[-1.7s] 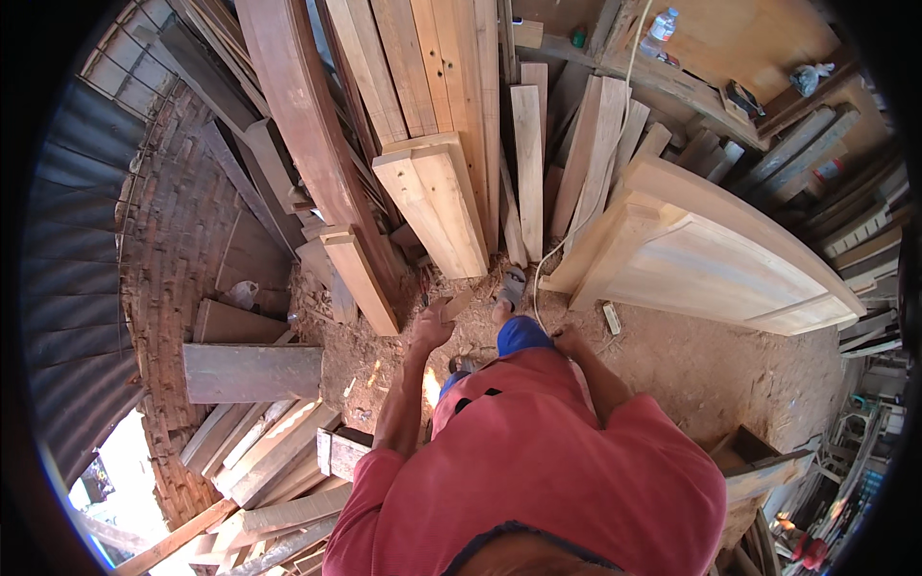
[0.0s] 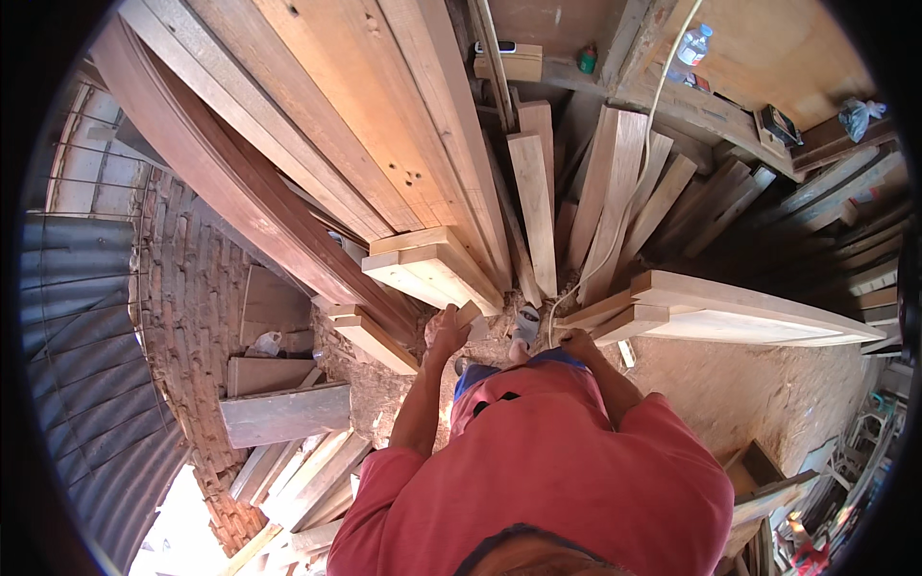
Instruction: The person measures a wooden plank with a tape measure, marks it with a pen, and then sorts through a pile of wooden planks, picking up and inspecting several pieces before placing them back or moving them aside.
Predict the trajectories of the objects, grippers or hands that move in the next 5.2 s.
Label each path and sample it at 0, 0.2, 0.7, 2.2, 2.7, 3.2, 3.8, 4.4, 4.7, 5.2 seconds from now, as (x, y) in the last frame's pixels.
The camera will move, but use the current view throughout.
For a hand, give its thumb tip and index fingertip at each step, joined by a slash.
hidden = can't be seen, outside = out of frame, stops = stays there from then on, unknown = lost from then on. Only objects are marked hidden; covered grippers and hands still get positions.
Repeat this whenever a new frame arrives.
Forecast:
short brown wooden plank: (467, 314) (459, 320) (456, 322) (459, 310) (450, 305) (455, 307) stops
pale narrow wooden plank: (533, 213) (533, 213) (533, 213) (571, 240) (569, 240) (565, 236) (544, 219) (527, 194) stops
long reddish wooden plank: (539, 124) (539, 124) (539, 124) (539, 124) (539, 124) (539, 124) (539, 124) (539, 124) (525, 120) (528, 142)
black pen: hidden hidden (539, 181) (587, 238) (586, 241) (582, 238) (551, 204) (533, 165) (537, 178) (544, 204)
left hand: (471, 326)/(454, 314) (465, 331)/(450, 318) (454, 341)/(438, 327) (463, 328)/(449, 311) (454, 322)/(438, 307) (459, 326)/(445, 306) (460, 326)/(445, 307) (456, 336)/(440, 320) (459, 340)/(443, 324) (464, 338)/(448, 321)
right hand: (558, 340)/(565, 344) (554, 326)/(563, 323) (543, 180)/(539, 152) (594, 229)/(611, 195) (594, 233)/(611, 199) (589, 229)/(604, 194) (558, 195)/(564, 157) (541, 161)/(540, 130) (526, 124)/(530, 92) (537, 140)/(541, 109)

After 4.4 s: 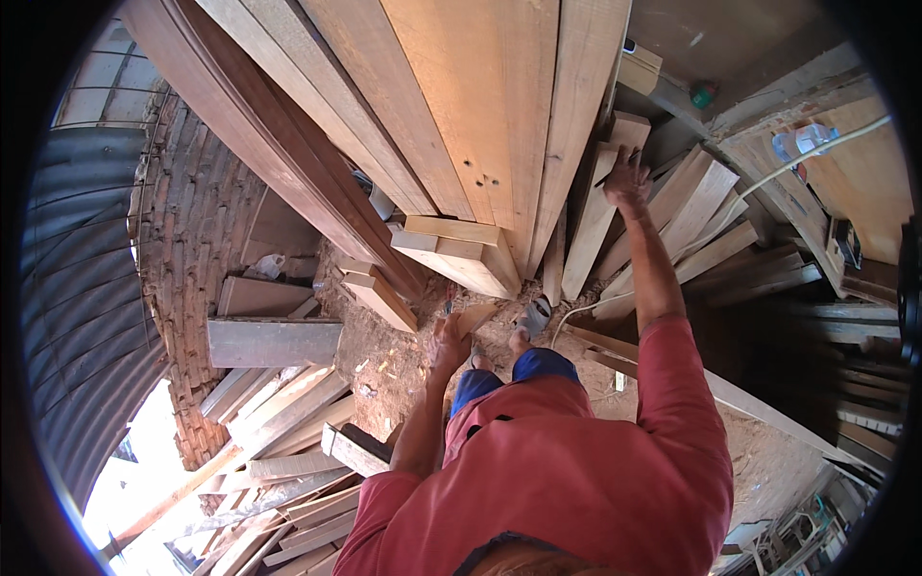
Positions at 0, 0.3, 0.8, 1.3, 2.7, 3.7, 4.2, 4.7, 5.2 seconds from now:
short brown wooden plank: (475, 317) (477, 317) (480, 318) (486, 306) (480, 296) stops
pale narrow wooden plank: (591, 223) (591, 223) (591, 223) (574, 307) hidden (510, 427) stops
long reddish wooden plank: (627, 137) (614, 133) (609, 157) (589, 271) (541, 357) (517, 360) (502, 343) (556, 298) (590, 297)
black pen: (604, 181) (604, 199) (605, 235) (603, 278) (533, 397) (500, 407) (510, 412) (525, 419) (550, 431)
left hand: (469, 335)/(458, 313) (470, 339)/(458, 318) (477, 340)/(465, 318) (473, 321)/(473, 299) (512, 398)/(505, 376) (488, 376)/(496, 367) (406, 415)/(427, 376) (460, 394)/(449, 337) (458, 386)/(467, 345)
right hand: (613, 181)/(624, 148) (613, 136)/(629, 104) (618, 158)/(634, 127) (608, 270)/(635, 245) (523, 394)/(528, 393) (505, 393)/(495, 404) (538, 329)/(532, 315) (512, 359)/(517, 329) (525, 423)/(523, 384)

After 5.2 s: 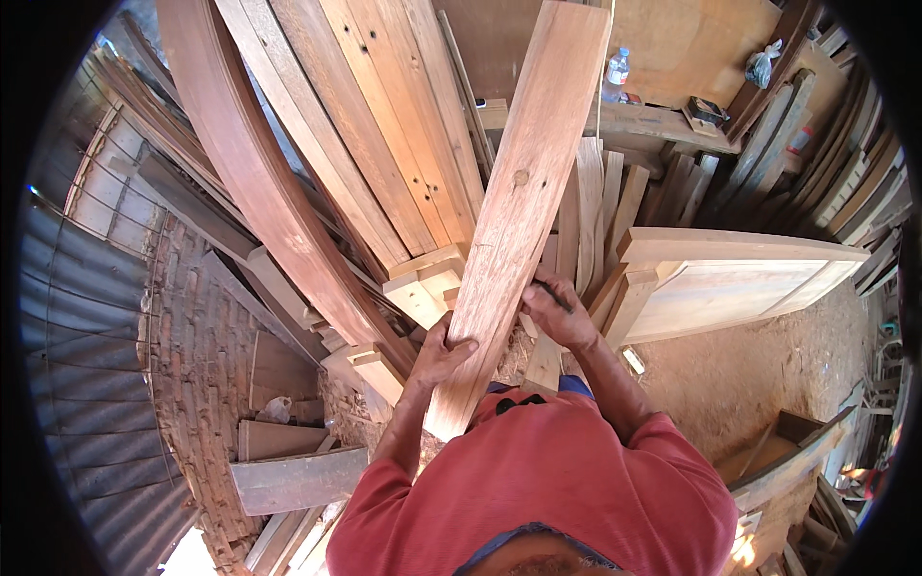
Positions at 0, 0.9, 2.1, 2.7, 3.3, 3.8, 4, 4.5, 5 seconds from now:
long reddish wooden plank: (519, 209) (616, 240) (551, 251) (550, 253) (461, 288) (489, 337) (530, 320) (543, 285) (545, 265)
black pen: (553, 295) (640, 231) (676, 262) (663, 259) hidden hidden hidden (565, 306) (568, 267)
left hand: (477, 343)/(469, 314) (405, 366)/(384, 350) (376, 356)/(369, 318) (370, 363)/(365, 325) (293, 395)/(283, 333) (427, 383)/(441, 366) (534, 365)/(523, 336) (553, 294)/(538, 276) (542, 303)/(520, 284)
right hand: (529, 291)/(512, 276) (685, 228)/(632, 213) (664, 226)/(646, 203) (652, 228)/(638, 207) (568, 227)/(555, 224) (537, 297)/(528, 297) (550, 306)/(547, 305) (562, 301)/(561, 283) (556, 267)/(554, 250)

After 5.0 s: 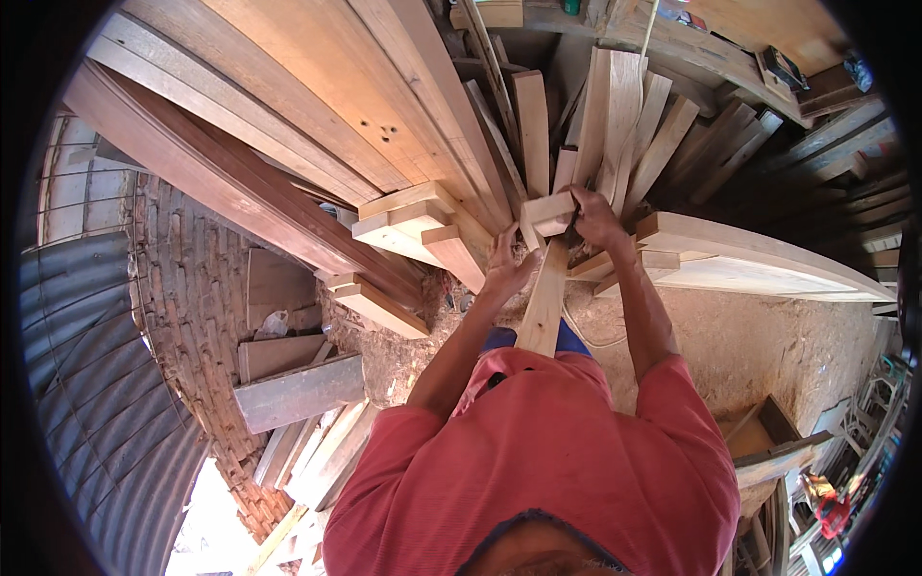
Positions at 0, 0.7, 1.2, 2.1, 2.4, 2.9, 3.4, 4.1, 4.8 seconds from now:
short brown wooden plank: (454, 256) (454, 256) (454, 256) (453, 303) (456, 325) (461, 331) (459, 326) (365, 356) (298, 322)
pale narrow wooden plank: (545, 300) (545, 300) (545, 300) (545, 300) (545, 300) (545, 300) (535, 302) (493, 321) (512, 334)
long reddish wooden plank: (546, 216) (555, 145) stops
black pen: (575, 219) (572, 177) (573, 309) (572, 313) (566, 319) (557, 322) (517, 335) (506, 322) (490, 297)
left hand: (537, 255)/(514, 227) (464, 299)/(441, 277) (456, 265)/(437, 230) (437, 315)/(438, 297) (444, 353)/(448, 337) (461, 361)/(461, 344) (461, 331)/(454, 313) (366, 305)/(344, 283) (206, 341)/(214, 312)
right hand: (561, 217)/(561, 194) (564, 174)/(564, 164) (568, 311)/(571, 302) (564, 315)/(569, 307) (556, 323)/(565, 313) (543, 323)/(553, 305) (508, 349)/(506, 328) (494, 335)/(500, 313) (475, 303)/(486, 267)

